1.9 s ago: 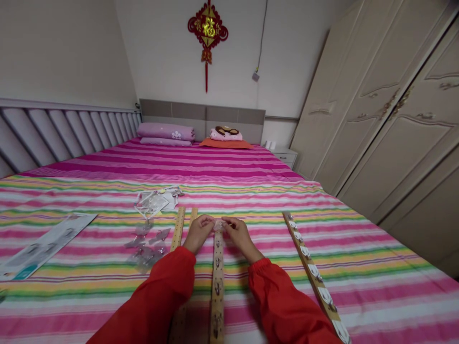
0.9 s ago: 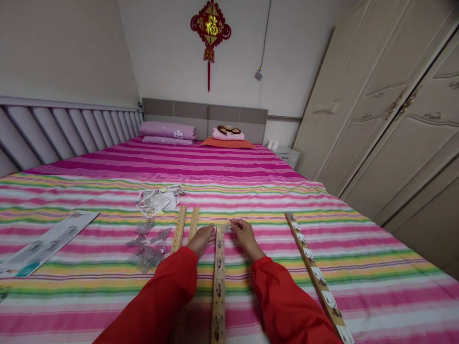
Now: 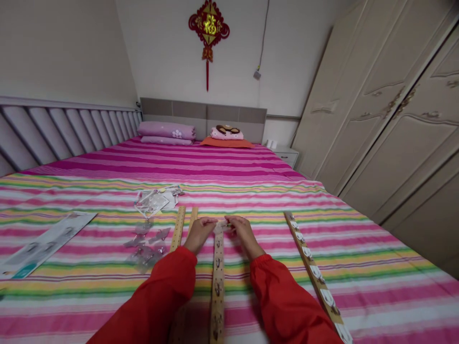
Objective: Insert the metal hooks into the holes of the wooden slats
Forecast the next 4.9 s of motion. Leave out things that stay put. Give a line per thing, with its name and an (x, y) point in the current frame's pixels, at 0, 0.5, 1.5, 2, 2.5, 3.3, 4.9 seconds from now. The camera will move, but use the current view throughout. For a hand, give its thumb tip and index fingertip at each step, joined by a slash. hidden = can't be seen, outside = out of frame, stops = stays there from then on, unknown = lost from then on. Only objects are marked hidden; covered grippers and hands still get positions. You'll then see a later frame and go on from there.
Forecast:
left hand: (219, 224)/(218, 222) (216, 214)/(214, 220) unknown
right hand: (228, 218)/(225, 218) (225, 221)/(227, 222) (226, 221)/(228, 223) (221, 222)/(225, 221) (223, 220)/(222, 218) (226, 216)/(225, 215) (222, 226)/(225, 229)

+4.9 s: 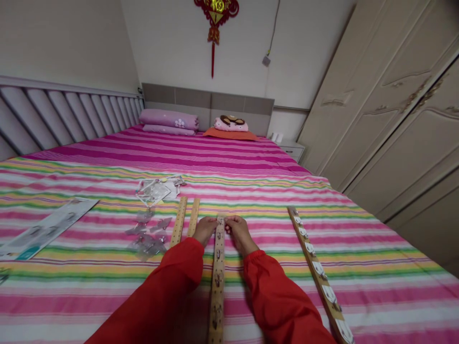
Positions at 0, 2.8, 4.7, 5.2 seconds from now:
wooden slat with a row of metal hooks: (218, 269) (262, 306) (306, 278) (306, 278)
perforated wooden slat: (193, 220) (193, 220) (180, 278) (202, 312)
metal hook with clear adhesive pad: (220, 223) (237, 219) (284, 215) (284, 215)
right hand: (224, 218)/(227, 221) outside outside outside

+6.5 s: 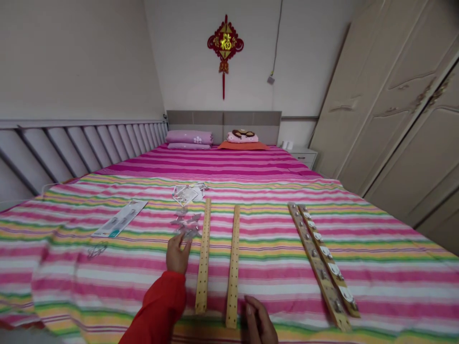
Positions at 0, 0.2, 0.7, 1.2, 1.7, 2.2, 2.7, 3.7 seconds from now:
metal hook with clear adhesive pad: (188, 234) (186, 237) (184, 243) (193, 253) (194, 266) (214, 265) (226, 282) (237, 297)
left hand: (191, 239)/(186, 232) (188, 239)/(184, 234) (179, 248)/(177, 241) (189, 254)/(188, 246) (185, 261)/(188, 257) (179, 248)/(177, 244) (219, 293)/(224, 283) (232, 289)/(227, 274)
right hand: (249, 307)/(245, 300) (249, 307)/(245, 300) (251, 311)/(245, 304) (217, 266)/(215, 270) (203, 253)/(204, 261) (223, 257)/(225, 264) (234, 272)/(235, 284) (241, 304)/(244, 308)

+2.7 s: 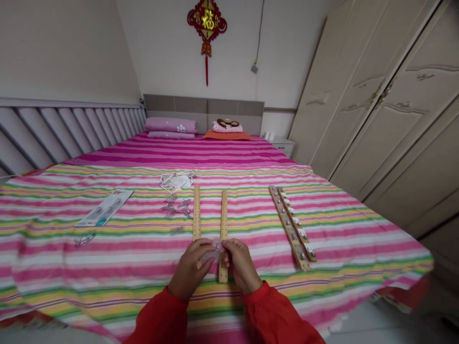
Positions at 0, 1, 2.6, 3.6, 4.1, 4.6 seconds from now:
metal hook with clear adhesive pad: (217, 248) (227, 259) (227, 273) (231, 274) stops
left hand: (212, 257)/(216, 249) (223, 252)/(218, 244) (230, 268)/(231, 270) (234, 257)/(234, 269) unknown
right hand: (224, 240)/(225, 249) (231, 263)/(233, 266) (231, 265)/(236, 278) (233, 275)/(234, 285) (233, 277)/(235, 285) (234, 274)/(235, 282)

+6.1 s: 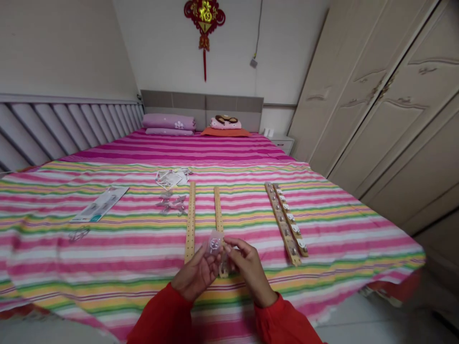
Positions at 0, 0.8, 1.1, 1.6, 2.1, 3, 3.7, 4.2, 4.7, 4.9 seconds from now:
metal hook with clear adhesive pad: (215, 244) (221, 252) (225, 250) (225, 255) (224, 242) (221, 243) (221, 248) stops
left hand: (208, 243)/(216, 244) (220, 251)/(219, 253) (219, 254)/(218, 254) (219, 249)/(221, 260) (223, 242)/(220, 240) (219, 242)/(218, 241) (218, 247)/(222, 237) (217, 250)/(223, 236) (180, 219)/(179, 216) (182, 217)/(182, 216)
right hand: (227, 247)/(224, 242) (229, 250)/(228, 258) (237, 247)/(230, 242) (231, 249)/(229, 248) (227, 236)/(228, 237) (226, 238)/(226, 240) (227, 244)/(219, 237) (225, 244)/(218, 234) (228, 240)/(227, 230) (228, 240)/(226, 230)

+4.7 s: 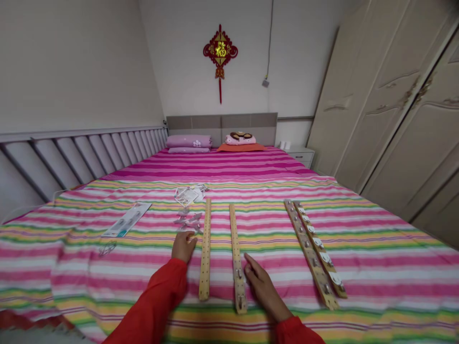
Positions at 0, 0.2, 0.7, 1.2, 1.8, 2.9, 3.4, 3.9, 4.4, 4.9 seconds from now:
metal hook with clear adhesive pad: hidden (192, 228) (199, 237) (231, 260) (242, 266) (239, 246) (236, 249) (236, 251) stops
left hand: (196, 238)/(195, 234) (197, 235)/(198, 234) (200, 241)/(201, 241) (226, 261)/(229, 260) (237, 270)/(240, 272) (238, 246)/(235, 247) (235, 248)/(232, 249) (234, 249)/(232, 250) (233, 252)/(236, 246) (235, 253)/(239, 245)
right hand: (246, 266)/(244, 253) (245, 266)/(243, 253) (246, 266)/(244, 254) (245, 263)/(243, 257) (249, 259)/(246, 259) (243, 248)/(243, 247) (240, 250)/(239, 249) (240, 251)/(238, 249) (242, 253)/(235, 243) (240, 253)/(233, 242)

